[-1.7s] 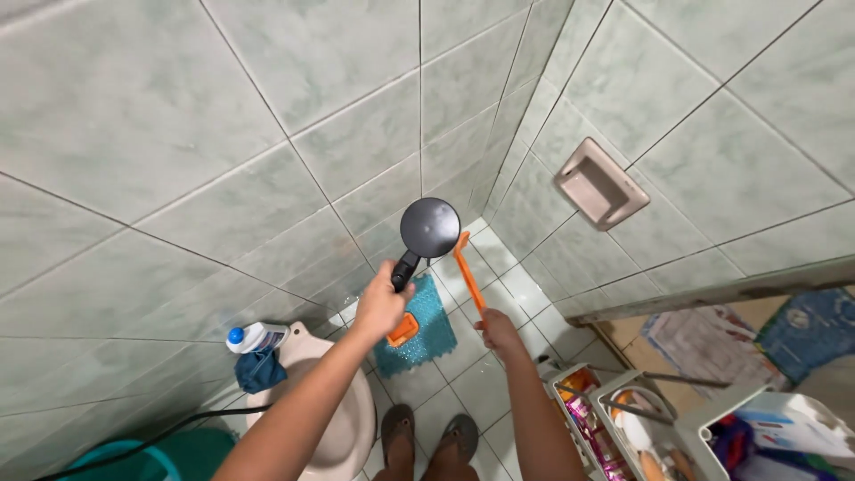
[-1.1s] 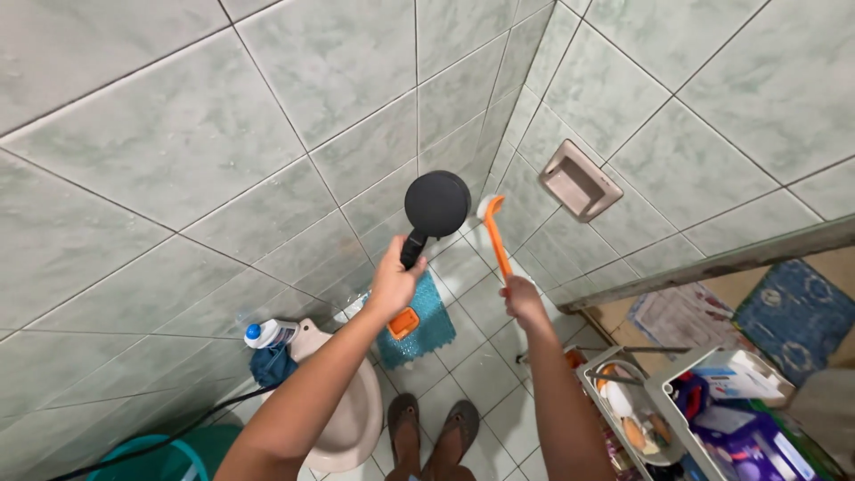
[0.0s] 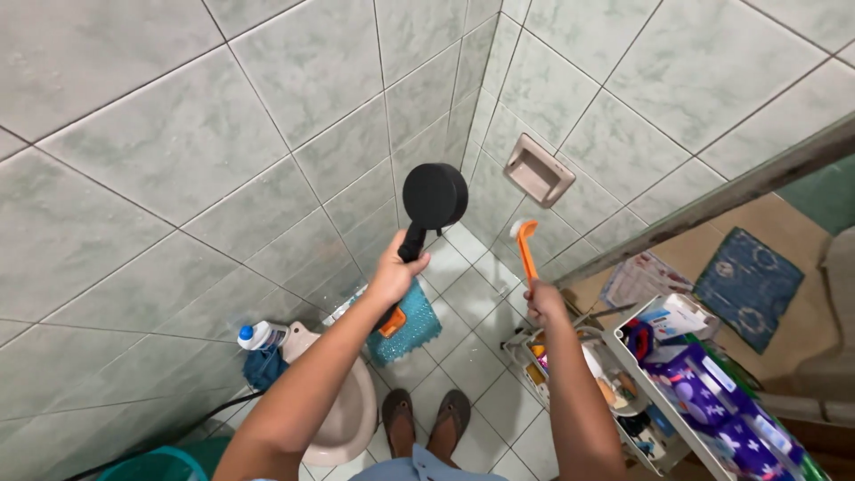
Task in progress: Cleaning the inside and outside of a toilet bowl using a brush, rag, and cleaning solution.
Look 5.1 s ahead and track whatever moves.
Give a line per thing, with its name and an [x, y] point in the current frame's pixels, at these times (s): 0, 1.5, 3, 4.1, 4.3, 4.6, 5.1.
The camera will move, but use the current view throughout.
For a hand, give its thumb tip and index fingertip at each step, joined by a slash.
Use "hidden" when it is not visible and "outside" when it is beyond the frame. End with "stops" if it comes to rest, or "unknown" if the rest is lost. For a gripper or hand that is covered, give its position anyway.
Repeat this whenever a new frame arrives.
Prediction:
black handheld shower head: [430, 208] [427, 209] [318, 193] [325, 174] [335, 177] [340, 167] [340, 166]
orange long-handled scrub brush: [526, 254] [536, 268] [379, 247] [403, 196] [436, 175] [413, 199] [435, 164]
left hand: [430, 256]/[419, 247] [424, 256]/[410, 245] [339, 247]/[323, 242] [327, 223]/[309, 213] [335, 225]/[318, 218] [339, 216]/[321, 206] [337, 213]/[318, 203]
right hand: [533, 277]/[528, 286] [543, 289]/[537, 299] [403, 277]/[403, 283] [415, 221]/[412, 224] [442, 197]/[441, 202] [427, 230]/[427, 235] [442, 186]/[439, 189]

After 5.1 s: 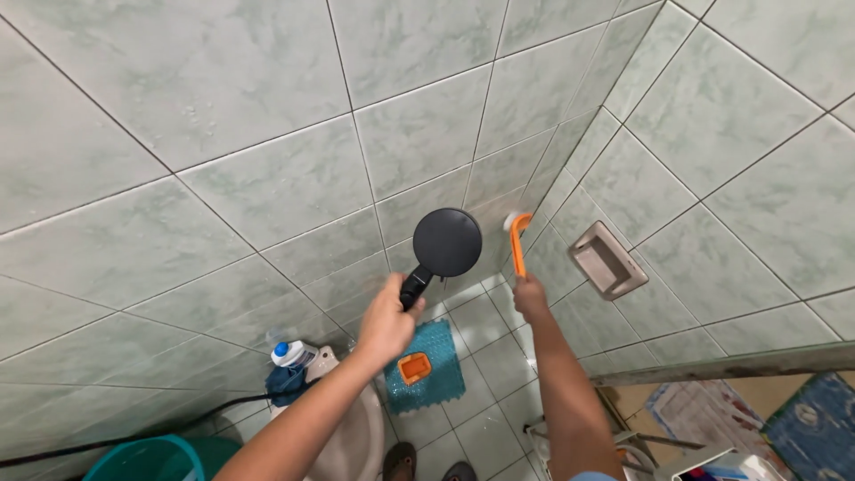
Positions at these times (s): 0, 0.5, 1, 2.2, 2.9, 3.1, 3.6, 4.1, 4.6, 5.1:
black handheld shower head: [440, 254] [441, 235] [433, 238] [386, 274] [404, 269] [397, 268] [410, 258] [409, 253] [407, 272] [411, 292]
orange long-handled scrub brush: [517, 250] [484, 259] [461, 280] [472, 278] [461, 291] [474, 279] [501, 245] [486, 244] [468, 281] [471, 282]
left hand: [423, 301]/[407, 283] [432, 284]/[416, 270] [428, 290]/[409, 277] [384, 331]/[364, 318] [396, 325]/[378, 310] [397, 322]/[379, 306] [410, 313]/[392, 301] [408, 307]/[390, 292] [396, 326]/[379, 311] [390, 341]/[377, 326]
right hand: [518, 274]/[514, 275] [473, 319]/[488, 302] [466, 343]/[476, 322] [472, 330]/[479, 309] [474, 349]/[480, 326] [477, 339]/[489, 316] [495, 311]/[510, 285] [488, 323]/[503, 294] [468, 323]/[476, 312] [471, 315]/[472, 308]

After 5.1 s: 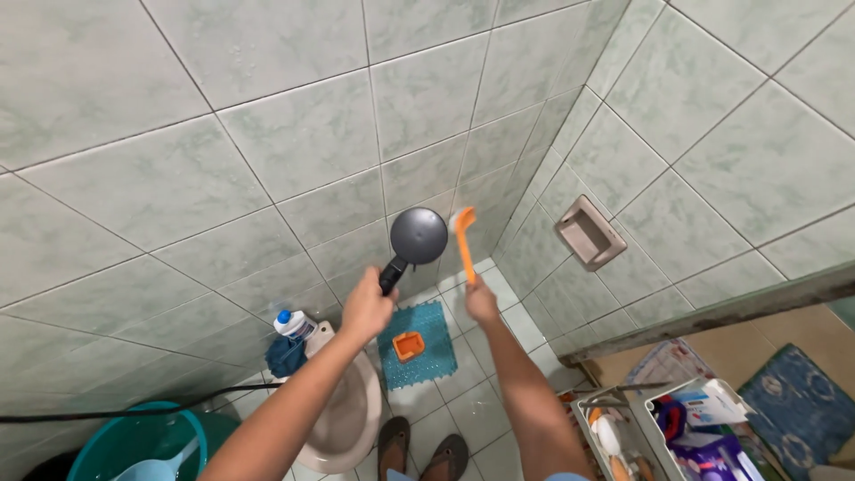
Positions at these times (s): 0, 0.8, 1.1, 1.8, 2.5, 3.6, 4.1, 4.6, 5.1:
black handheld shower head: [413, 246] [419, 259] [414, 269] [478, 258] [492, 268] [469, 287] [417, 283] [433, 303] [469, 330]
orange long-handled scrub brush: [465, 250] [461, 301] [476, 314] [533, 327] [548, 335] [528, 340] [490, 333] [500, 366] [543, 378]
left hand: [394, 290]/[381, 277] [400, 302]/[385, 292] [392, 310]/[379, 301] [462, 297]/[449, 282] [472, 312]/[458, 294] [444, 327]/[428, 315] [396, 326]/[379, 314] [416, 352]/[394, 340] [459, 382]/[447, 370]
right hand: [466, 280]/[466, 275] [468, 325]/[467, 329] [484, 337]/[482, 340] [531, 355]/[532, 362] [546, 362]/[545, 371] [528, 367]/[532, 378] [497, 362]/[503, 369] [501, 394]/[505, 402] [541, 416]/[540, 417]

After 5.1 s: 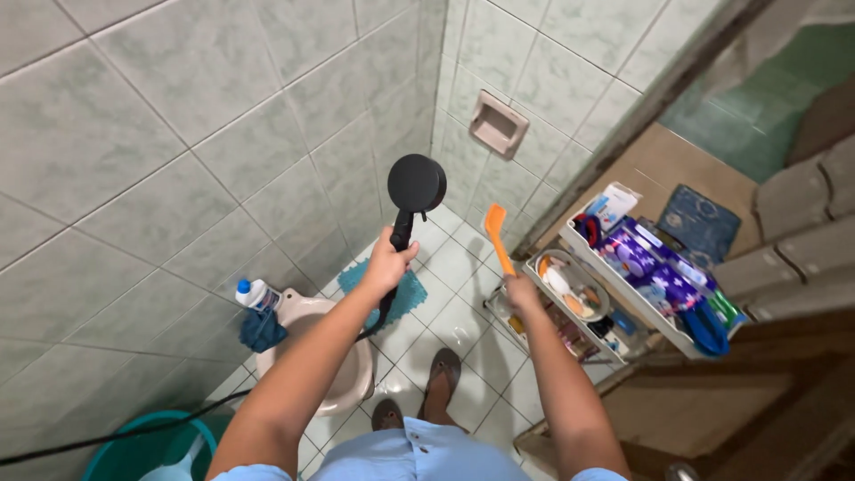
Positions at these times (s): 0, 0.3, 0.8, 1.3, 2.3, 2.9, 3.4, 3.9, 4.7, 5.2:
black handheld shower head: [413, 196] [432, 207] [436, 215] [431, 190] [420, 132] [411, 128] [415, 133] [425, 119] [441, 107] [439, 118]
orange long-handled scrub brush: [498, 243] [515, 247] [506, 255] [499, 239] [481, 206] [486, 187] [487, 189] [488, 173] [517, 188] [522, 193]
left hand: [418, 243]/[406, 238] [436, 253]/[421, 253] [430, 259]/[414, 253] [428, 232]/[411, 226] [430, 175]/[415, 179] [414, 170]/[396, 164] [416, 174]/[397, 173] [431, 160]/[414, 159] [448, 150]/[436, 150] [444, 161]/[431, 161]
right hand: [505, 273]/[506, 276] [520, 277]/[520, 280] [515, 283]/[514, 288] [511, 265]/[509, 269] [493, 232]/[494, 235] [494, 214]/[498, 214] [497, 215]/[500, 216] [496, 201]/[497, 200] [515, 216]/[517, 218] [519, 220]/[519, 225]

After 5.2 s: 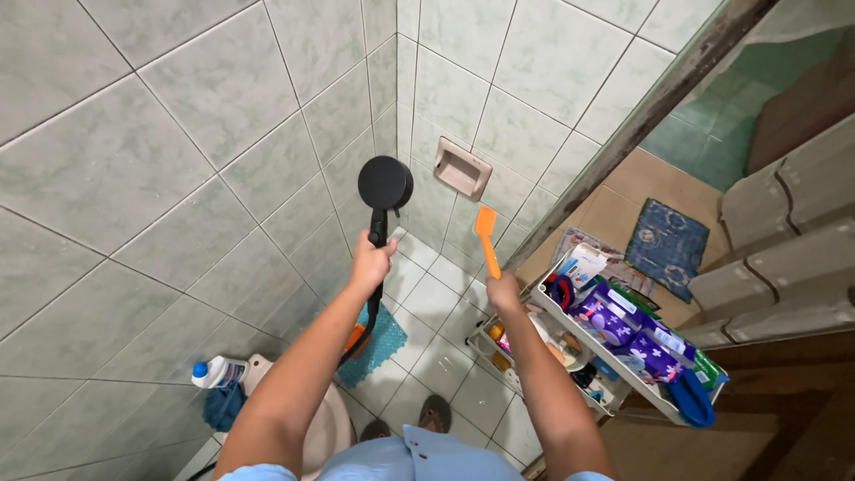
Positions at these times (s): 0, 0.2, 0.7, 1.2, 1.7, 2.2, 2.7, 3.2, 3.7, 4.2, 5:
black handheld shower head: [383, 195] [386, 192] [402, 189] [397, 194] [374, 183] [364, 173] [368, 186] [351, 209] [324, 230] [307, 256] [345, 282]
orange long-handled scrub brush: [488, 246] [487, 252] [493, 255] [493, 256] [508, 224] [521, 211] [509, 217] [490, 248] [422, 264] [389, 281] [442, 281]
left hand: [396, 240]/[382, 240] [398, 237]/[383, 238] [416, 239]/[407, 233] [410, 244]/[398, 241] [402, 235]/[392, 233] [396, 227]/[386, 228] [388, 237]/[371, 240] [361, 259]/[342, 259] [331, 278]/[311, 275] [311, 307]/[293, 305] [358, 335]/[337, 333]
right hand: [488, 275]/[489, 279] [490, 281]/[495, 282] [492, 286]/[494, 292] [490, 285]/[493, 290] [494, 265]/[506, 258] [497, 273]/[518, 258] [497, 275]/[515, 262] [487, 278]/[491, 282] [439, 284]/[438, 290] [410, 305]/[406, 308] [459, 304]/[456, 301]

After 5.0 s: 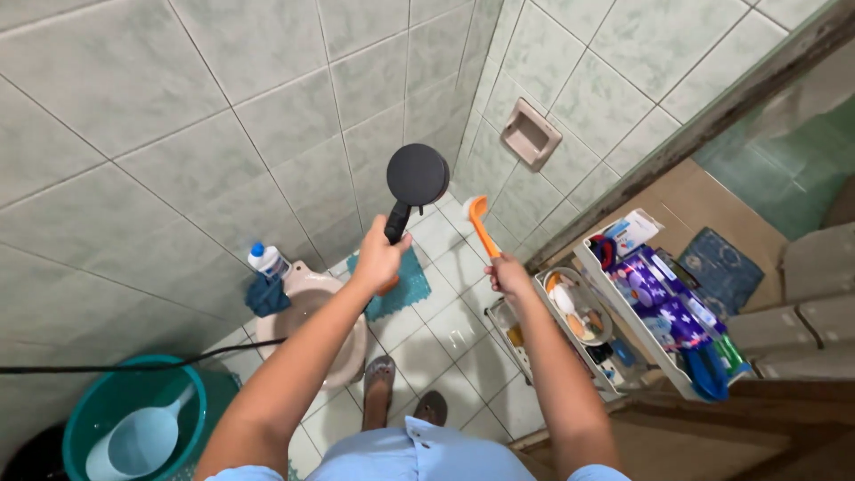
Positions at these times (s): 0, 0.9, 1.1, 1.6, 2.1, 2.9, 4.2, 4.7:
black handheld shower head: [413, 187] [374, 228] [362, 231] [352, 230] [318, 222] [311, 208] [324, 214] [331, 206]
orange long-handled scrub brush: [484, 232] [454, 261] [445, 259] [404, 273] [392, 275] [383, 275] [377, 266] [365, 267]
left hand: [409, 236]/[392, 229] [373, 257]/[367, 266] [351, 260]/[358, 266] [341, 258]/[348, 260] [308, 249]/[317, 253] [300, 238]/[308, 236] [320, 237]/[325, 235] [327, 230]/[330, 226]
right hand: [493, 258]/[490, 255] [469, 279]/[468, 268] [461, 278]/[462, 266] [424, 282]/[416, 281] [409, 284]/[403, 288] [396, 279]/[393, 285] [373, 260]/[375, 265] [376, 255]/[376, 253]

